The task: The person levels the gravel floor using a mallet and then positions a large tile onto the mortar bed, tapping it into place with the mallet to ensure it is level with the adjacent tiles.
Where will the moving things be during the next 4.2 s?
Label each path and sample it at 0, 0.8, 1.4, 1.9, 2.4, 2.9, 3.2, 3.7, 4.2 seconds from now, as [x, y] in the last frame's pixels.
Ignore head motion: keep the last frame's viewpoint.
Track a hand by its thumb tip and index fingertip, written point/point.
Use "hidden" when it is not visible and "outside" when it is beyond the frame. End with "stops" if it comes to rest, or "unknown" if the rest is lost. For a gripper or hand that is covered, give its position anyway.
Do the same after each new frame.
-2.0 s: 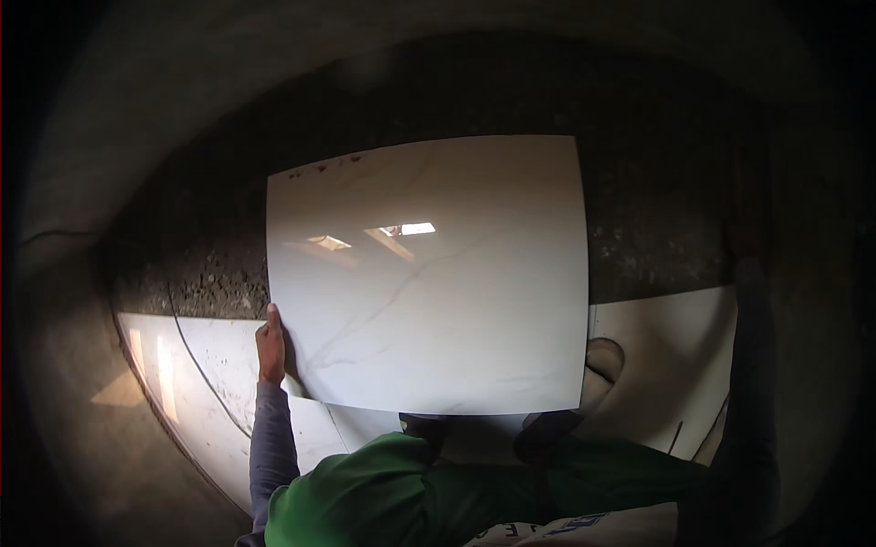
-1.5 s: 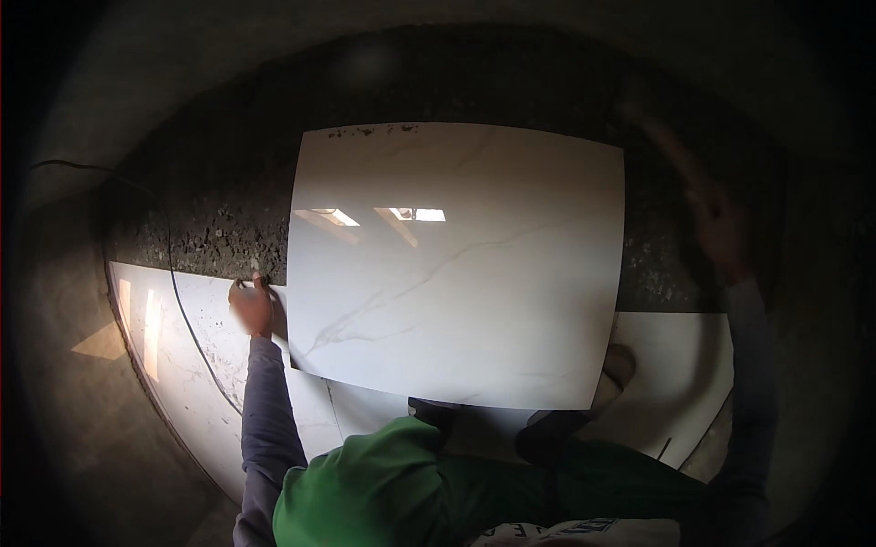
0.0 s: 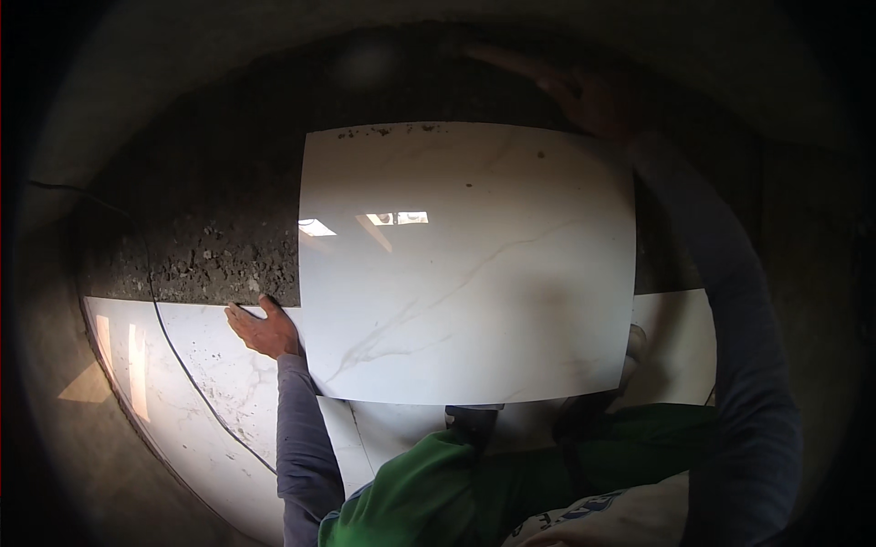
wooden-handled hammer: [508, 60] [506, 58] [458, 51] [442, 102] [408, 87] [407, 56] [412, 54] [480, 57] [485, 82]
right hand: [546, 92]/[574, 85] [537, 99]/[563, 84] [496, 85]/[526, 70] [494, 93]/[517, 76] [467, 92]/[491, 75] [457, 76]/[490, 72] [470, 75]/[499, 63] [517, 87]/[540, 77] [537, 87]/[557, 76]

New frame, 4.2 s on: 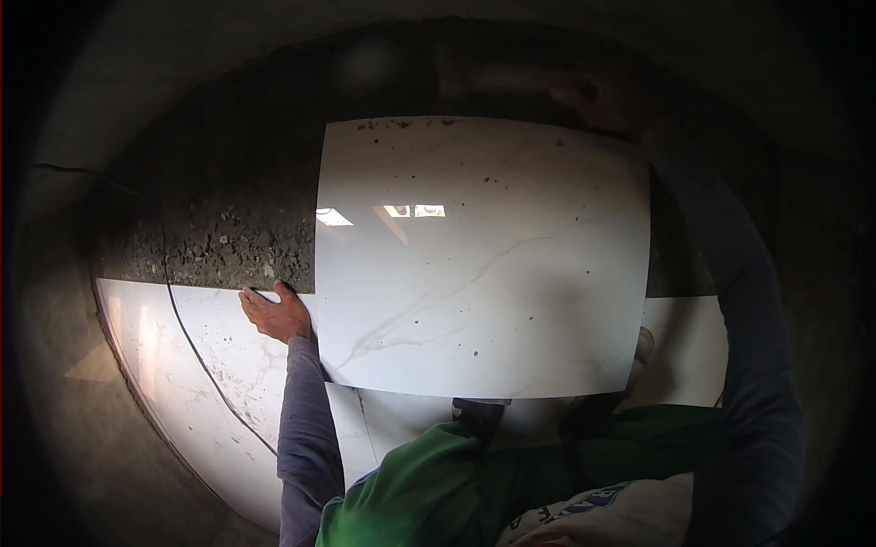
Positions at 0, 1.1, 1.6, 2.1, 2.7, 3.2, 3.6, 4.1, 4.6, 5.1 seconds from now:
wooden-handled hammer: [506, 79] [532, 116] [537, 98] [570, 68] [578, 76] [587, 63] [565, 81] [560, 65] [527, 99] [517, 103]
right hand: [557, 86]/[577, 76] [584, 109]/[605, 89] [595, 112]/[614, 98] [606, 100]/[624, 89] [617, 105]/[638, 102] [622, 102]/[642, 98] [621, 104]/[641, 95] [594, 99]/[611, 89] [574, 107]/[589, 92] [581, 108]/[602, 83]

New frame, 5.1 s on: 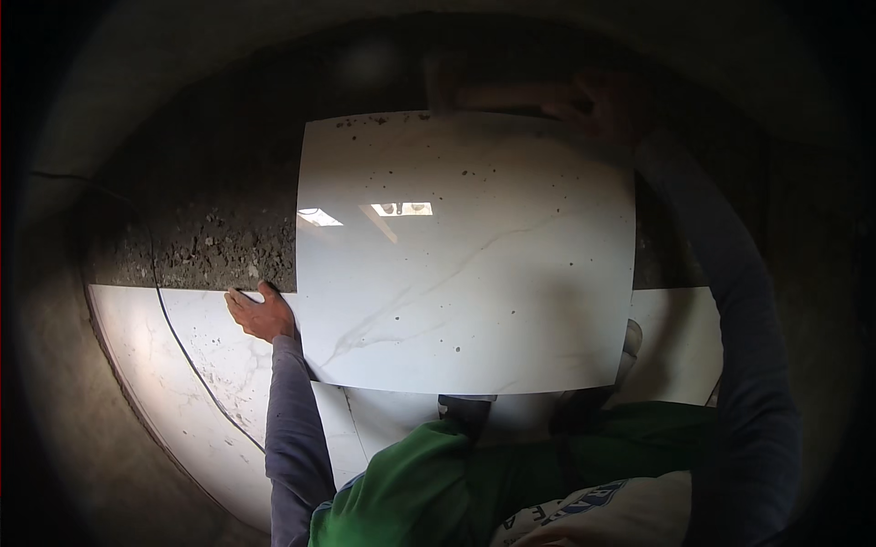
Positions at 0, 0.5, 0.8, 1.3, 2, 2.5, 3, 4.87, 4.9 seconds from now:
wooden-handled hammer: [495, 96] [511, 57] [500, 61] [472, 44] [390, 75] [373, 54] [360, 47] [321, 99] [325, 91]
right hand: [560, 98]/[582, 73] [558, 84]/[586, 78] [550, 82]/[578, 76] [515, 68]/[541, 61] [457, 69]/[486, 53] [447, 62]/[476, 50] [410, 65]/[433, 50] [391, 72]/[414, 63] [394, 72]/[418, 63]

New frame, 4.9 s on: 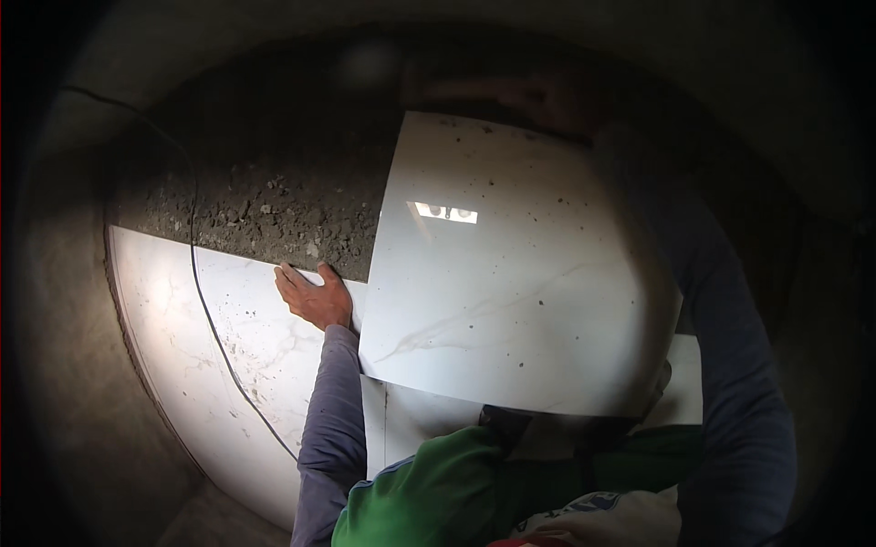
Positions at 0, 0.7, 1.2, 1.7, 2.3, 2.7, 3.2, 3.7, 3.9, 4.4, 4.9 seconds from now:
large white marble-patterned tile: [520, 264] [520, 264] [520, 264] [520, 264] [520, 264] [519, 265] [547, 267] [537, 252] [536, 203] [535, 188] [535, 225]
wooden-handled hammer: [463, 89] [624, 92] [680, 109] [707, 144] [750, 245] [747, 256] stops
left hand: [321, 265]/[283, 263] [316, 262]/[278, 263] [313, 259]/[277, 261] [309, 260]/[276, 260] [306, 257]/[286, 259] [363, 235]/[355, 270] [359, 201]/[348, 219] [365, 236]/[360, 276] [369, 174]/[361, 211] [385, 140]/[375, 157] [389, 138]/[383, 146]
right hand: [513, 86]/[529, 82] [649, 119]/[659, 126] [696, 131]/[701, 127] [726, 171]/[734, 172] [747, 267]/[746, 265] [672, 296]/[663, 307] [726, 258]/[715, 277] [702, 274]/[695, 299] [698, 224]/[688, 245] [683, 197]/[677, 205] [695, 202]/[693, 209]

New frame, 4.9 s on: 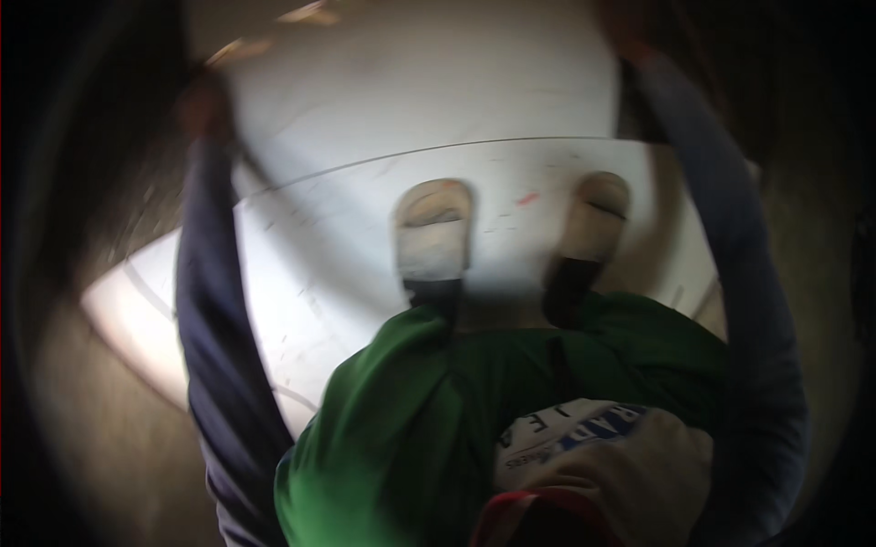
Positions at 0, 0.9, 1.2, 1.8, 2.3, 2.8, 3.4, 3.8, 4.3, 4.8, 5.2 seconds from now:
large white marble-patterned tile: [418, 66] [427, 72] [427, 79] [425, 33] [428, 30] [427, 50] outside [408, 7] [410, 7] [416, 21] [418, 2]
left hand: [210, 65]/[215, 74] [206, 51]/[220, 80] [214, 66]/[222, 73] [209, 67]/[219, 77] [207, 65]/[222, 79] [208, 58]/[223, 78] [218, 71]/[235, 77] [209, 67]/[228, 88] [210, 67]/[224, 79] [207, 72]/[214, 73] [210, 73]/[219, 71]
right hand: outside outside outside outside/[611, 9] outside outside outside outside/[605, 6] outside/[605, 5] outside outside/[605, 7]

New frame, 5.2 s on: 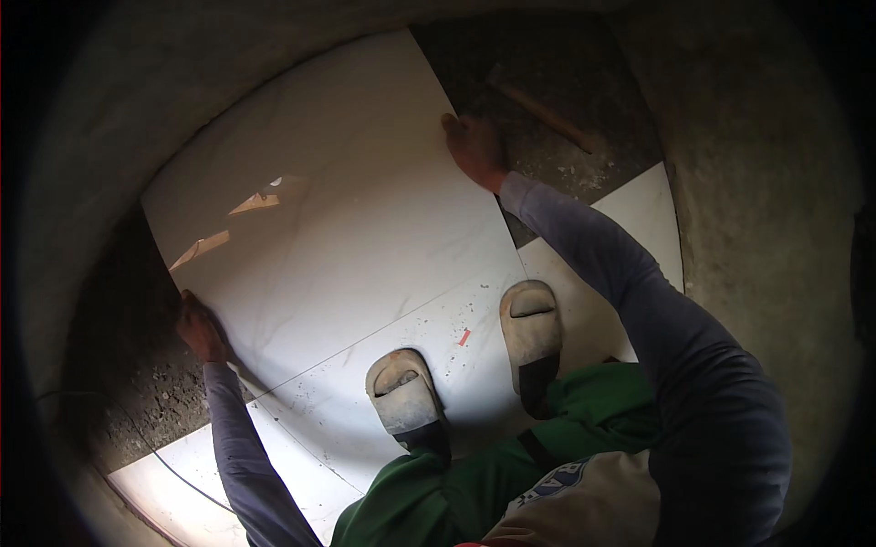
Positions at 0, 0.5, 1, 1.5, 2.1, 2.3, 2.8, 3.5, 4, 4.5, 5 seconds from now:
large white marble-patterned tile: [323, 202] [310, 208] [310, 210] [312, 209] [330, 237] [331, 240] [338, 246] [315, 211] stops
left hand: [189, 297]/[194, 292] [191, 288]/[209, 306] [192, 287]/[211, 306] [193, 286]/[208, 301] [190, 285]/[204, 292] [191, 286]/[207, 296] [195, 290]/[202, 295] [191, 290]/[205, 294] [192, 288]/[209, 310] stops
right hand: [446, 118]/[458, 135] [451, 119]/[462, 132] [449, 119]/[462, 134] [449, 116]/[464, 134] [453, 116]/[456, 116] [456, 117]/[455, 119] [456, 120]/[454, 117] [442, 123]/[454, 136] stops

